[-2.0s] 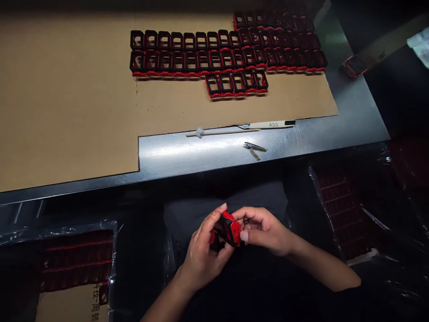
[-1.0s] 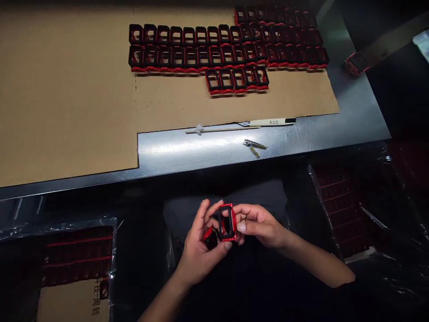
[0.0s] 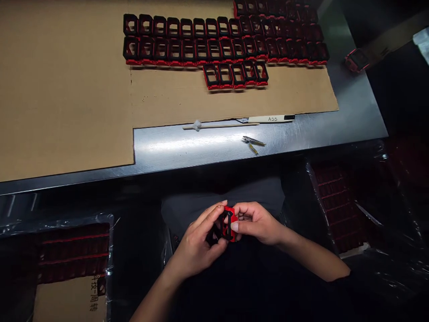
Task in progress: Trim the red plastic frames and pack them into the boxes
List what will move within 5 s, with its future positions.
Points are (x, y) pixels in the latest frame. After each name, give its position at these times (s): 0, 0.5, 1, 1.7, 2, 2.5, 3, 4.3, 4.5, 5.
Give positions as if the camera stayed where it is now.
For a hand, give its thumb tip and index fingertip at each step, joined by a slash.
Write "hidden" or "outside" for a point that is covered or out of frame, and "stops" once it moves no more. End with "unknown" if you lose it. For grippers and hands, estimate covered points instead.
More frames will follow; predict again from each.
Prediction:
metal nail clipper: (253, 143) (253, 143) (253, 143) (253, 143) (253, 143) (253, 143) (253, 143) (247, 232) (245, 231) (242, 234)
left hand: (221, 234)/(227, 204) (219, 235)/(229, 208) (223, 235)/(222, 203) (231, 232)/(219, 202) (227, 230)/(221, 202) (229, 231)/(210, 199) (235, 240)/(228, 207) (232, 239)/(225, 206) (232, 239)/(224, 206) (234, 252)/(224, 206)
right hand: (229, 227)/(228, 225) (231, 240)/(230, 231) (227, 237)/(224, 231) (230, 229)/(224, 229) (231, 221)/(223, 222) (228, 219)/(223, 219) (239, 237)/(243, 231) (242, 245)/(242, 243) (240, 245)/(239, 243) (240, 247)/(236, 247)

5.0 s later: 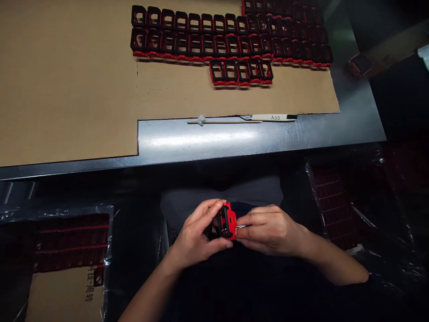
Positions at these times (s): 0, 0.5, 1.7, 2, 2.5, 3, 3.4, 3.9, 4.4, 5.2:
red and black plastic frame: (227, 221) (205, 219) (220, 222) (226, 226) (227, 230) (227, 232) (226, 234) (216, 231) stops
red and black plastic frame: (212, 231) (197, 230) (207, 230) (213, 235) hidden hidden hidden (203, 237) stops
metal nail clipper: (241, 227) (259, 147) (260, 129) stops
left hand: (232, 244)/(224, 200) (208, 243)/(206, 198) (229, 239)/(215, 201) (227, 231)/(221, 211) (228, 235)/(222, 216) (228, 236)/(226, 219) (230, 240)/(225, 219) (228, 249)/(207, 211) (226, 252)/(210, 208) (230, 252)/(212, 208)
right hand: (239, 239)/(235, 239) (251, 157)/(255, 147) (229, 222)/(219, 220) (227, 223)/(223, 223) (230, 225)/(229, 235) (229, 227)/(227, 234) (234, 231)/(224, 234) (230, 232)/(221, 225) (222, 232)/(221, 228) (219, 236)/(220, 229)

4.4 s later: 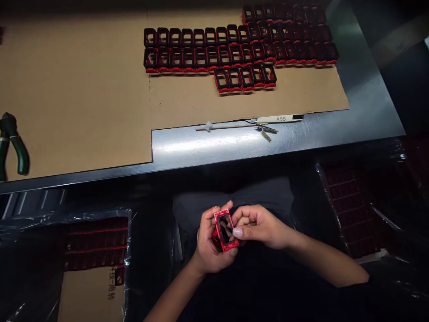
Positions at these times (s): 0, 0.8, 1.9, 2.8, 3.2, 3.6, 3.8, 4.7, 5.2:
red and black plastic frame: (226, 230) (227, 230) hidden (110, 278) stops
red and black plastic frame: (216, 238) (216, 237) hidden (237, 208) (234, 211) (234, 210) (235, 207) (233, 208) (231, 212)
right hand: (233, 233)/(232, 230) (230, 237)/(231, 231) (216, 219)/(215, 217) (232, 201)/(230, 192) (243, 200)/(237, 198) (237, 219)/(234, 213) (238, 216)/(236, 211) (235, 221)/(235, 219) (237, 215)/(231, 217)

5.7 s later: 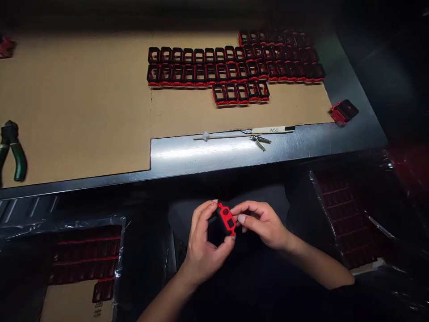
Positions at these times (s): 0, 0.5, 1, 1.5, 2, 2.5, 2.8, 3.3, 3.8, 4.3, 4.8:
red and black plastic frame: (226, 220) (228, 220) (229, 222) (230, 223) (232, 226) (236, 231) (237, 226) (233, 224) (232, 223) (227, 220) (223, 220)
left hand: (225, 229)/(217, 203) (227, 229)/(220, 203) (226, 230)/(223, 204) (226, 232)/(224, 205) (223, 230)/(219, 218) (232, 245)/(212, 207) (233, 237)/(218, 206) (233, 239)/(213, 202) (232, 236)/(226, 203) (232, 235)/(225, 203) (226, 233)/(217, 203)
right hand: (236, 217)/(230, 215) (236, 218)/(230, 216) (234, 246)/(225, 224) (238, 246)/(226, 225) (237, 220)/(234, 223) (240, 210)/(235, 217) (239, 212)/(239, 219) (238, 207)/(236, 216) (232, 217)/(230, 218) (230, 236)/(226, 234) (260, 145)/(268, 136)

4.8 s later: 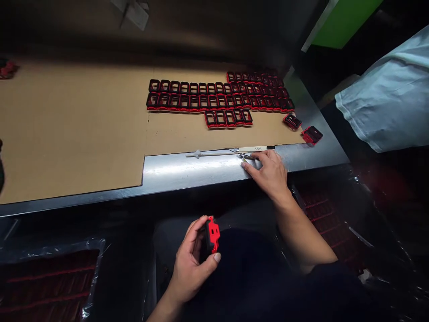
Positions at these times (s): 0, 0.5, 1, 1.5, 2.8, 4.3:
red and black plastic frame: (212, 235) (224, 241) (222, 242) (222, 241) (197, 240) (212, 247)
metal nail clipper: (247, 157) (239, 243) (237, 244) (237, 245) (227, 223) (246, 159)
left hand: (215, 249)/(206, 218) (223, 254)/(221, 222) (223, 255)/(218, 225) (228, 260)/(219, 225) (201, 268)/(193, 226) (222, 261)/(203, 239)
right hand: (246, 162)/(253, 154) (238, 254)/(234, 249) (233, 258)/(232, 257) (235, 260)/(231, 258) (230, 230)/(229, 222) (218, 244)/(207, 243)

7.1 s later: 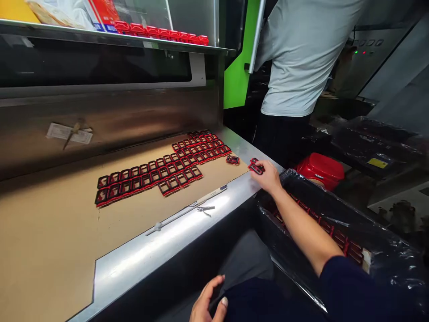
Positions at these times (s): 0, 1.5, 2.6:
red and black plastic frame: (256, 166) (196, 305) (197, 309)
left hand: (223, 298)/(223, 278) outside/(209, 318) (183, 309)/(202, 320)
right hand: (251, 175)/(254, 169) (206, 299)/(197, 299) (197, 304)/(210, 298)

